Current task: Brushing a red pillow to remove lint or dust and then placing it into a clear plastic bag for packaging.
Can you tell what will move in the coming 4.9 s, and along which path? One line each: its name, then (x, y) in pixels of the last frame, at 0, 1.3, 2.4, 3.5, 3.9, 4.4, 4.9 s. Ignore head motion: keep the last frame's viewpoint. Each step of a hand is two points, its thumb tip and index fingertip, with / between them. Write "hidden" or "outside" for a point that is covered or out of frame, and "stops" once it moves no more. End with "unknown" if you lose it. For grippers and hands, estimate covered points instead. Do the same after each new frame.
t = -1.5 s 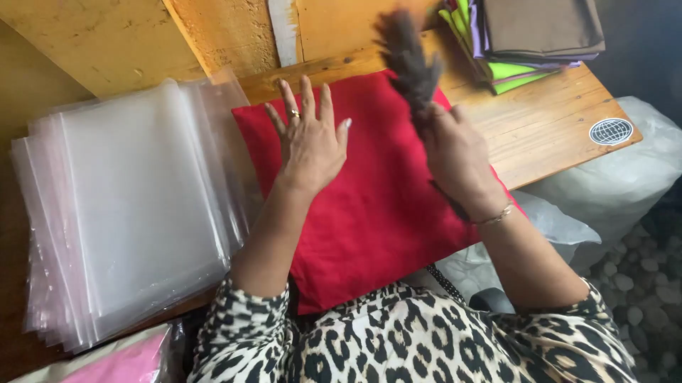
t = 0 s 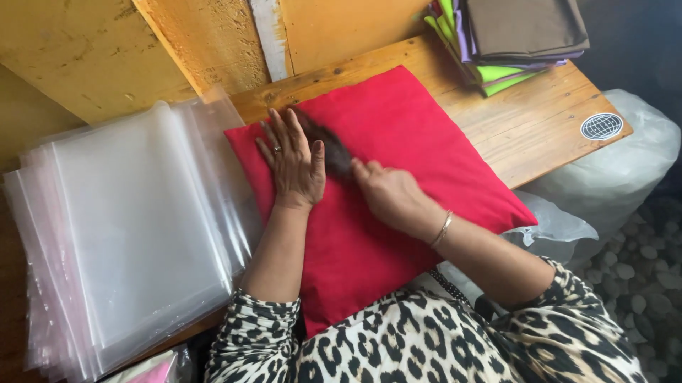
red pillow: (378, 191) (368, 171) (375, 164) (394, 180) stops
dark feather duster: (350, 168) (356, 96) (376, 149) (455, 104) (371, 139) (364, 133) (361, 142)
left hand: (322, 143)/(289, 112) (332, 124)/(292, 101) (355, 164)/(331, 152) (346, 140)/(301, 109) (345, 169)/(285, 111) (343, 166)/(282, 113) (345, 160)/(288, 110)
right hand: (372, 186)/(357, 164) (365, 113)/(375, 107) (406, 179)/(389, 156) (455, 124)/(454, 111) (383, 133)/(373, 137) (366, 127)/(354, 128) (367, 141)/(358, 144)

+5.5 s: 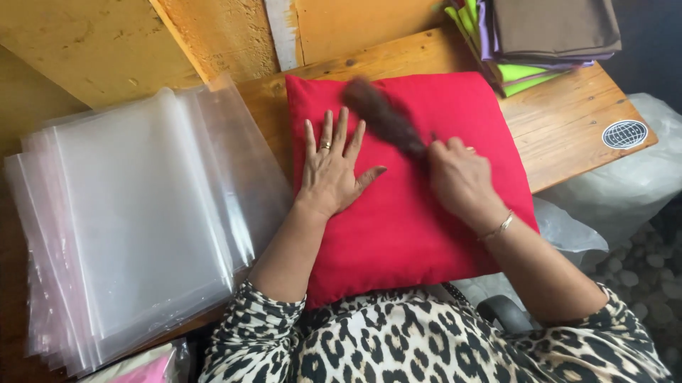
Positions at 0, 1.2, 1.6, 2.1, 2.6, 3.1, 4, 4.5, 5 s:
red pillow: (405, 183) (405, 183) (405, 183) (405, 183) (405, 183) (405, 183) (405, 183) (405, 183) (382, 161)
dark feather duster: (416, 147) (422, 120) (404, 115) (458, 83) (356, 114) (353, 201) (416, 106) (376, 166) (481, 106)
left hand: (385, 169)/(362, 121) (395, 211)/(370, 166) (395, 211)/(368, 166) (396, 215)/(371, 166) (396, 220)/(370, 172) (383, 231)/(326, 166) (392, 215)/(344, 160) (390, 209)/(339, 161) (325, 159)/(275, 133)
right hand: (439, 165)/(440, 162) (444, 141)/(432, 126) (419, 147)/(411, 132) (476, 93)/(470, 91) (372, 116)/(368, 118) (372, 221)/(371, 217) (433, 114)/(432, 120) (400, 178)/(390, 176) (474, 113)/(465, 109)

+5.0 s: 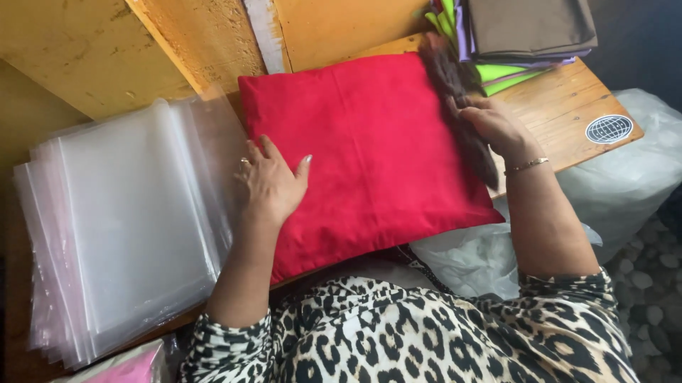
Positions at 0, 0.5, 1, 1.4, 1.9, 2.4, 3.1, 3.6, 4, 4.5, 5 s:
red pillow: (364, 162) (375, 184) (365, 178) (361, 180) (376, 196) (374, 188) (374, 188) (374, 188) (374, 188) (374, 188) (369, 167)
dark feather duster: (460, 106) (392, 99) (461, 104) (456, 128) (329, 135) (461, 101) (463, 99) (410, 127) (360, 157) (465, 89) (474, 100)
left hand: (309, 161)/(261, 138) (357, 147)/(328, 127) (339, 158)/(311, 132) (342, 152)/(304, 136) (341, 151)/(315, 155) (352, 167)/(317, 136) (352, 168)/(320, 135) (351, 168)/(321, 137) (352, 167)/(321, 133) (351, 161)/(321, 128) (378, 162)/(355, 129)
right hand: (454, 113)/(447, 109) (401, 119)/(409, 114) (460, 122)/(455, 116) (472, 149)/(470, 135) (351, 155)/(357, 148) (458, 109)/(462, 106) (464, 111)/(466, 108) (434, 155)/(423, 137) (393, 180)/(380, 165) (470, 99)/(479, 92) (360, 131)/(372, 99)

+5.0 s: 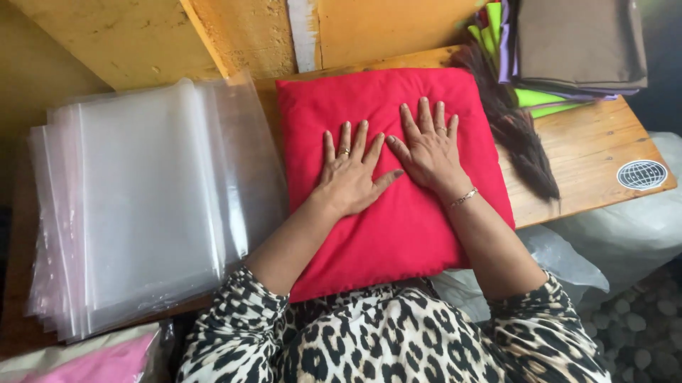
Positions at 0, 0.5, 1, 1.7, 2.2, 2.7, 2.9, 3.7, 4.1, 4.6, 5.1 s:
clear plastic zip bag: hidden hidden hidden (188, 185) (218, 170) (246, 153) (261, 152) (284, 160) (309, 162) (335, 171) (410, 146)
left hand: (401, 173)/(381, 135) (339, 169)/(315, 136) (213, 170)/(187, 163) (140, 214)/(126, 210) (319, 200)/(306, 179) (251, 165)/(195, 146) (284, 159)/(270, 108) (260, 159)/(259, 149) (245, 175)/(237, 167) (243, 187)/(247, 160) (315, 154)/(283, 140)
right hand: (386, 138)/(403, 106) (394, 140)/(407, 106) (401, 141)/(412, 107) (400, 142)/(411, 108) (403, 142)/(414, 109) (403, 142)/(413, 109) (403, 142)/(414, 110) (322, 187)/(289, 175) (378, 172)/(368, 171) (413, 162)/(405, 161) (532, 166)/(519, 143)

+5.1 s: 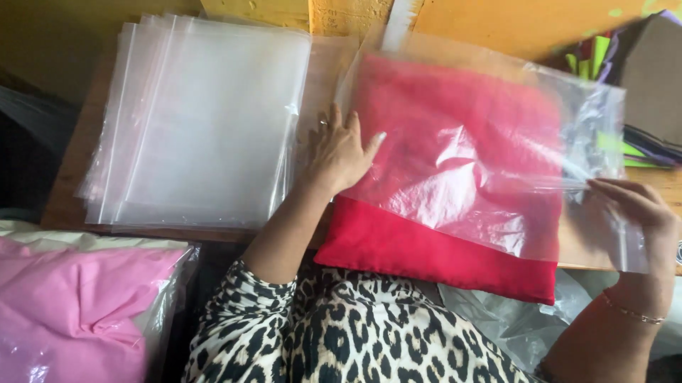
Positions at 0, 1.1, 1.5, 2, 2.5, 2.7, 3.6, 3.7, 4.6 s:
red pillow: (448, 179) (448, 179) (448, 179) (448, 179) (445, 179) (459, 180) (589, 167) (562, 169) (502, 176)
clear plastic zip bag: (474, 154) (343, 112) (341, 106) (338, 103) (323, 107) (328, 97) (314, 104) (337, 108) (344, 100)
left hand: (383, 133)/(353, 111) (454, 175)/(435, 156) (428, 154)/(427, 153) (379, 113)/(378, 95) (414, 165)/(403, 152) (408, 166)/(395, 149) (409, 165)/(414, 137) (429, 198)/(428, 164) (442, 189)/(472, 164)
right hand: (597, 209)/(592, 182) (455, 167)/(448, 154) (439, 140)/(439, 155) (470, 128)/(461, 133) (468, 122)/(476, 88) (480, 178)/(493, 132) (614, 193)/(616, 181) (608, 208)/(617, 192) (476, 175)/(476, 162)

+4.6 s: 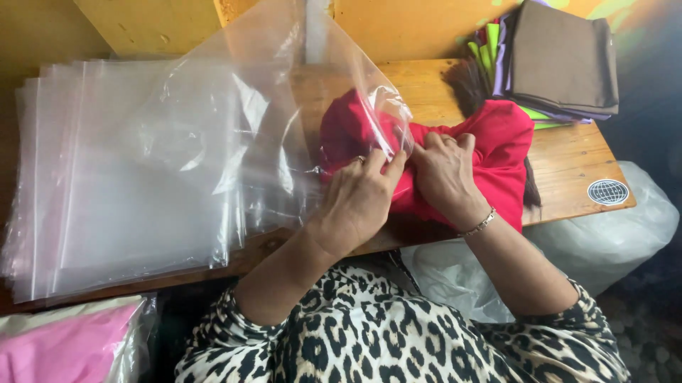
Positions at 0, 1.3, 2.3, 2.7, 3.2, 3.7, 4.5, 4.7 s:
red pillow: (432, 160) (402, 167) (392, 160) (372, 170) (381, 166) (411, 182) (386, 161) (369, 148)
clear plastic zip bag: (272, 117) (269, 176) (238, 159) (231, 157) (267, 138) (297, 121) (291, 119) (291, 117)
left hand: (383, 183)/(404, 154) (376, 249)/(354, 227) (384, 127)/(353, 82) (373, 103)/(343, 65) (404, 110)/(385, 69) (431, 146)/(420, 94) (416, 144)/(401, 102) (424, 138)/(407, 93)
right hand: (412, 164)/(410, 152) (410, 205)/(420, 135) (423, 162)/(444, 113) (373, 157)/(386, 108) (422, 161)/(411, 136) (441, 181)/(428, 172) (437, 232)/(451, 143) (425, 186)/(423, 156)

